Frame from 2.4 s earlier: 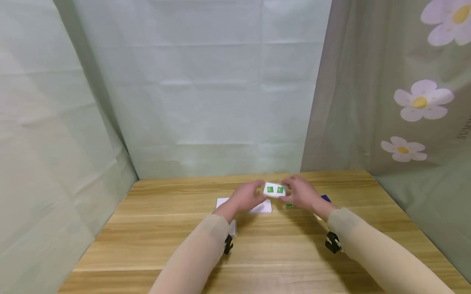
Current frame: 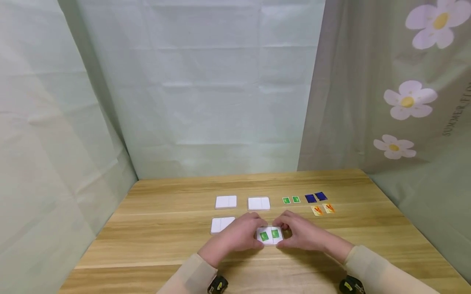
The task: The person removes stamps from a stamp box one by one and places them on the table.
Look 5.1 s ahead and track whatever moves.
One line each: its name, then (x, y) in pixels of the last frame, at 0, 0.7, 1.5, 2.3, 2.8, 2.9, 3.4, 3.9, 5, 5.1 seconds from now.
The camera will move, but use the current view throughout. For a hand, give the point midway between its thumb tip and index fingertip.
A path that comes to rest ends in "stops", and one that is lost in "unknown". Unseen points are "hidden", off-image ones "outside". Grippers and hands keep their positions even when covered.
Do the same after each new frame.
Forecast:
clear plastic box lid: (269, 234) (270, 234) (269, 234) (269, 234) (269, 233) (269, 232) (267, 225) (264, 219) (262, 215) (262, 215)
left hand: (257, 239) (257, 239) (257, 239) (258, 238) (258, 238) (258, 238) (253, 230) (249, 223) stops

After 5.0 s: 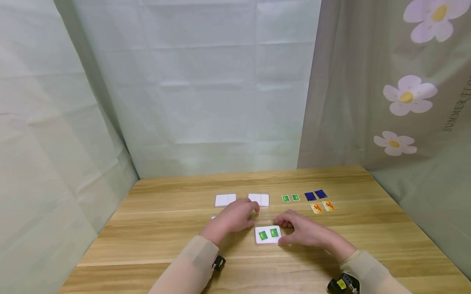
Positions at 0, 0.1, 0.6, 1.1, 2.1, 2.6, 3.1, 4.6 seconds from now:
green stamp: (274, 233) (274, 233) (274, 233) (274, 233) (274, 233) (274, 233) (274, 234) (282, 221)
left hand: (249, 219) (249, 218) (250, 216) (250, 221) (251, 238) stops
right hand: (268, 234) (268, 234) (268, 235) (267, 235) (267, 236) (267, 236) (266, 234) (276, 220)

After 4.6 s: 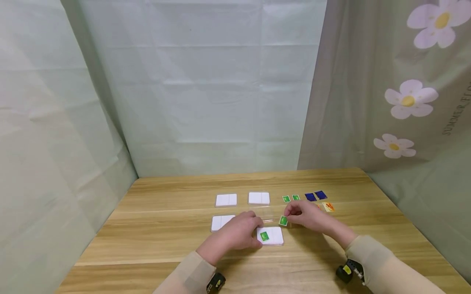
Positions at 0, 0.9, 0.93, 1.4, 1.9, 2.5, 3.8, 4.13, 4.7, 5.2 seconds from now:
green stamp: (283, 221) (290, 212) stops
right hand: (278, 220) (285, 210) (284, 210) (283, 211) (283, 212) (282, 211) (259, 232) (256, 234) (257, 233) (260, 231)

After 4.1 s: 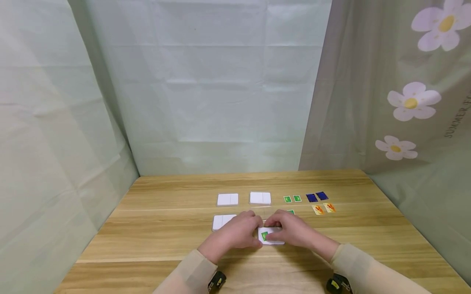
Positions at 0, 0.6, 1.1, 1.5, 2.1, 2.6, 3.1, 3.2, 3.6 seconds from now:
green stamp: (266, 236) (266, 232) (267, 230) (270, 225) (283, 216) (296, 209) (303, 208) (303, 209) hidden
right hand: (257, 234) (259, 232) (262, 231) (266, 224) (277, 215) (289, 208) (296, 206) (296, 207) unknown

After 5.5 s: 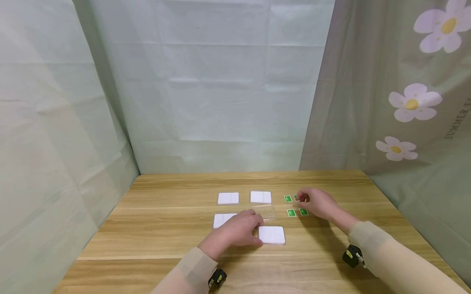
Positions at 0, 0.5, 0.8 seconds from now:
right hand: (290, 205) (271, 207) (264, 209)

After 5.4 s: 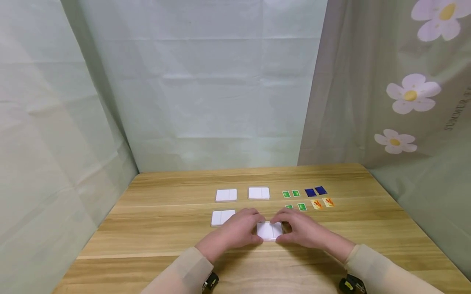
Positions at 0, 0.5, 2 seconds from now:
white stamp box base: (269, 231) (270, 231) (264, 220)
clear plastic box lid: (269, 229) (270, 230) (264, 219)
left hand: (256, 234) (255, 235) (250, 246)

